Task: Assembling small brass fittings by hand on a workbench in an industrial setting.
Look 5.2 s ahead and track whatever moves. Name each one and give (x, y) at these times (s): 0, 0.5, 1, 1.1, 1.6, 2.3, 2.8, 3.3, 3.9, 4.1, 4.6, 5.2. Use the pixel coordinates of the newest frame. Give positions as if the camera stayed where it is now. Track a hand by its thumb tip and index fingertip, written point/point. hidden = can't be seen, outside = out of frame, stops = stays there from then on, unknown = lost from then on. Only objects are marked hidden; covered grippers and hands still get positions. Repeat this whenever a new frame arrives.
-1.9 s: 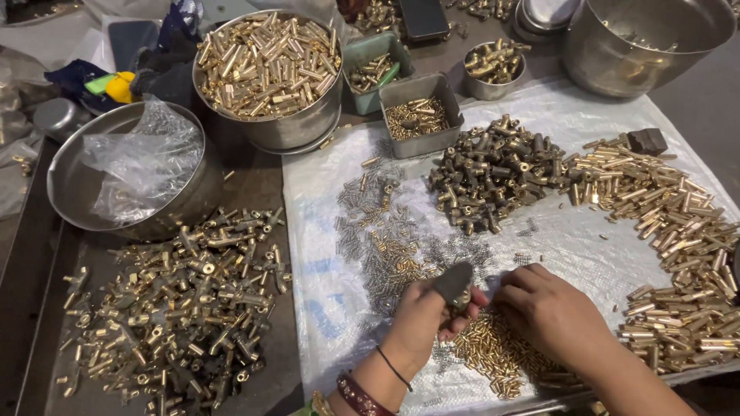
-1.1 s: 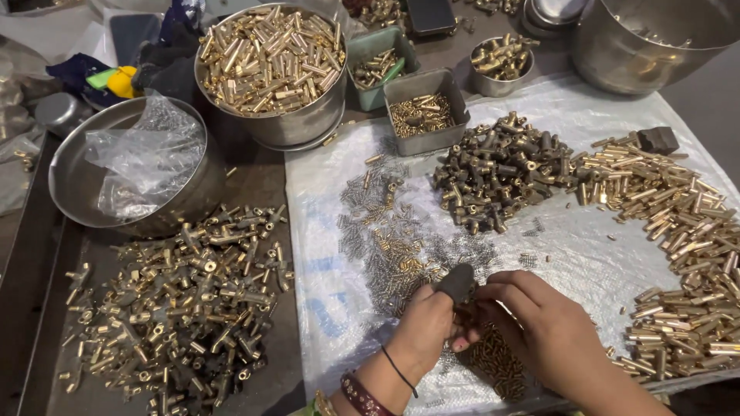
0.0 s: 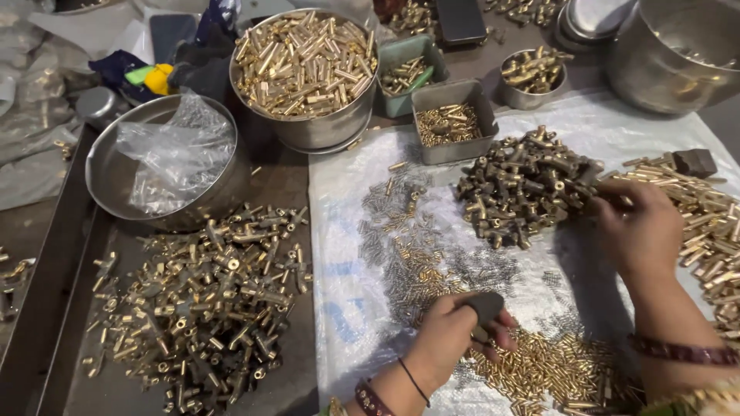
brass T-shaped valve fitting: hidden (510, 284) (477, 299) (468, 307) (485, 306) (491, 316) (488, 316) (485, 311) (491, 321) (494, 321) (491, 322) (497, 328)
slim brass rod: hidden hidden hidden hidden hidden hidden hidden (662, 258) (504, 308) (504, 312) (505, 314) hidden
left hand: (486, 301)/(502, 322) (497, 321)/(506, 307) (487, 330)/(492, 291) (485, 329)/(496, 302) (485, 331)/(502, 312) (492, 336)/(505, 316) (492, 341)/(500, 316) (493, 334)/(500, 309) (493, 344)/(502, 329) (497, 344)/(499, 328) (495, 342)/(500, 317) (499, 350)/(512, 335)
right hand: (596, 203)/(606, 191) (551, 280)/(552, 260) (531, 278)/(521, 254) (562, 240)/(558, 225) (573, 244)/(567, 233) (518, 315)/(515, 302) (680, 252)/(695, 252) (667, 265)/(680, 263) (524, 307)/(512, 293) (522, 307)/(511, 300) (521, 306)/(518, 296) (522, 318)/(513, 309)

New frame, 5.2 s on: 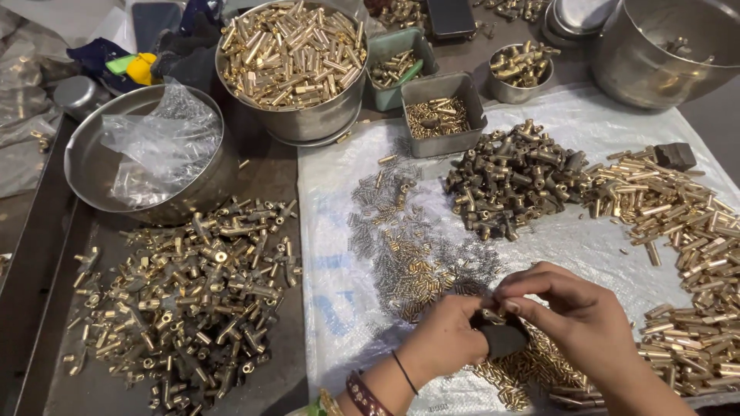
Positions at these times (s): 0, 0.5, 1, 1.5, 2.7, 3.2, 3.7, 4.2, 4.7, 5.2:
brass T-shaped valve fitting: (490, 315) (476, 319) (466, 320) (464, 317) (474, 326) hidden hidden hidden hidden hidden
brass T-shaped valve fitting: hidden hidden hidden hidden hidden (488, 260) (471, 294) (482, 299) (474, 291) (491, 308)
left hand: (492, 337)/(505, 323) (483, 300)/(497, 306) (470, 282)/(484, 308) (470, 282)/(483, 305) (476, 286)/(492, 311) (475, 298)/(471, 265) (491, 306)/(492, 293) (490, 318)/(495, 292) (494, 304)/(500, 290) (501, 325)/(504, 313)
right hand: (515, 305)/(507, 296) (561, 262)/(554, 248) (551, 258)/(545, 244) (537, 256)/(532, 247) (523, 268)/(519, 256) (525, 257)/(524, 238) (558, 249)/(560, 234) (514, 293)/(507, 280) (646, 249)/(665, 241) (542, 294)/(533, 287)

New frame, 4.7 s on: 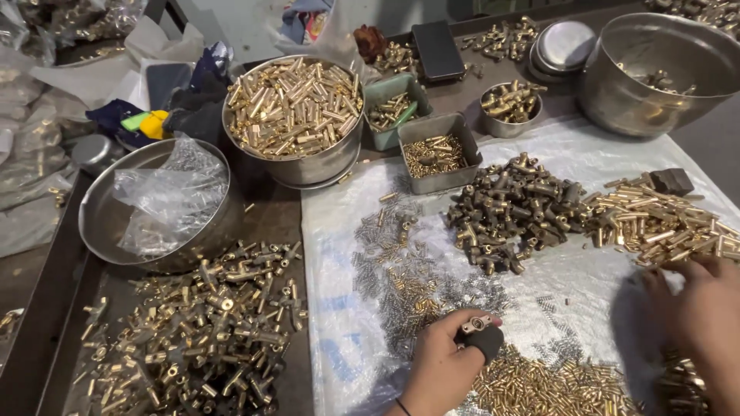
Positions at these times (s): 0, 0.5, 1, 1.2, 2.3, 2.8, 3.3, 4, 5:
brass T-shaped valve fitting: (474, 327) (492, 344) hidden hidden (466, 343) (465, 348) (447, 357) hidden hidden
left hand: (495, 340)/(500, 325) (503, 362)/(506, 349) (507, 370)/(511, 365) (490, 340)/(503, 345) (460, 304)/(480, 333) (456, 296)/(482, 333) (440, 313)/(452, 330) (241, 300)/(235, 276) (487, 359)/(490, 308)
right hand: (646, 274)/(664, 266) (543, 327)/(534, 320) (514, 360)/(503, 342) (537, 314)/(531, 300) (514, 350)/(500, 325) (502, 342)/(500, 326) (474, 353)/(471, 332) (507, 379)/(510, 368) (565, 281)/(559, 257)

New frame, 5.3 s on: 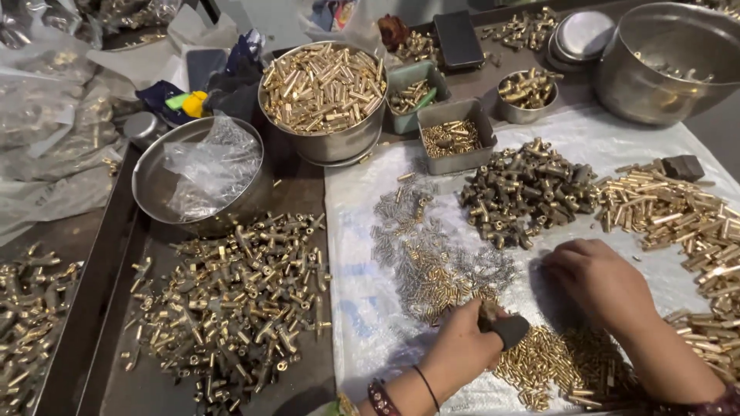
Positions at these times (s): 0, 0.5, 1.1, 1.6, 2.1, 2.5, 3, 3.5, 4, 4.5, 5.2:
brass T-shaped valve fitting: (490, 313) (471, 310) (466, 310) (465, 316) (473, 319) (457, 320) (451, 310) (454, 307) (463, 322) (473, 336) hidden
left hand: (503, 342)/(506, 329) (483, 337)/(493, 312) (468, 331)/(478, 306) (480, 330)/(474, 308) (498, 348)/(493, 344) (465, 294)/(478, 317) (444, 282)/(470, 315) (443, 271)/(472, 316) (449, 292)/(462, 312) (465, 296)/(485, 329) (447, 285)/(463, 290)
right hand: (557, 269)/(548, 257) (502, 311)/(496, 295) (595, 224)/(610, 221) (496, 305)/(495, 298) (494, 324)/(482, 305) (528, 298)/(524, 286) (513, 307)/(511, 287) (509, 319)/(509, 304) (478, 325)/(474, 305) (500, 308)/(498, 298) (466, 228)/(457, 215)

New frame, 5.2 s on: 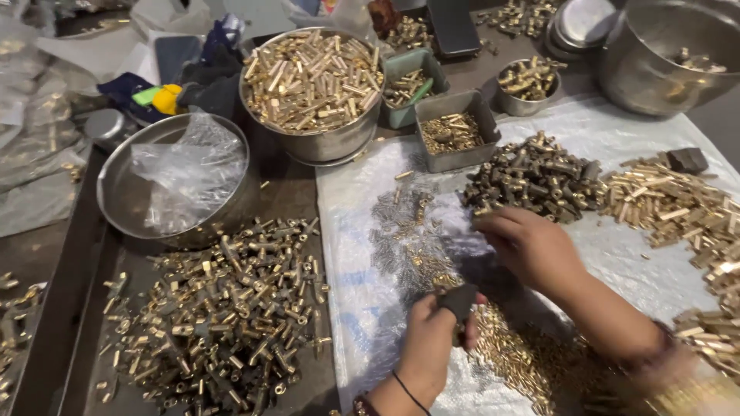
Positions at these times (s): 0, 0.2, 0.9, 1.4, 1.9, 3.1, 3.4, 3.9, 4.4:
brass T-shaped valve fitting: hidden (450, 295) (479, 325) (474, 320) (481, 323) (482, 348) (481, 341) (473, 332) (475, 334)
left hand: (467, 300)/(483, 304) (466, 311)/(472, 290) (492, 346)/(500, 322) (492, 338)/(503, 321) (491, 341)/(494, 313) (500, 324)/(508, 343) (491, 311)/(503, 330) (466, 289)/(492, 329) (474, 297)/(494, 328)
right hand: (486, 239)/(476, 225) (470, 244)/(464, 235) (511, 332)/(503, 325) (664, 255)/(668, 240) (515, 313)/(508, 304) (543, 299)/(535, 293) (529, 333)/(519, 316) (549, 332)/(536, 312) (544, 337)/(531, 315)

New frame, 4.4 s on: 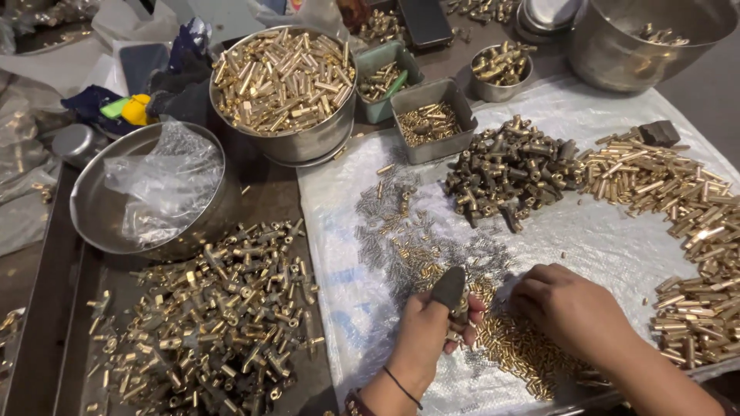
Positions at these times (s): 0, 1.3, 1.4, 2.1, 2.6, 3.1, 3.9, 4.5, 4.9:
brass T-shaped valve fitting: hidden hidden hidden (472, 274) (459, 294) (467, 305) (465, 309) (464, 302) (461, 301)
left hand: (455, 279)/(477, 307) (453, 285)/(470, 303) (460, 283)/(472, 309) (450, 279)/(467, 271) (472, 300)/(483, 294) (475, 319)/(472, 294) (476, 324)/(482, 291) (484, 314)/(492, 301) (484, 310)/(488, 298)
right hand: (527, 311)/(513, 291) (482, 318)/(480, 303) (483, 319)/(482, 306) (498, 244)/(490, 227) (504, 239)/(496, 220) (495, 302)/(483, 282) (490, 302)/(481, 291) (680, 229)/(679, 217) (679, 229)/(684, 230)

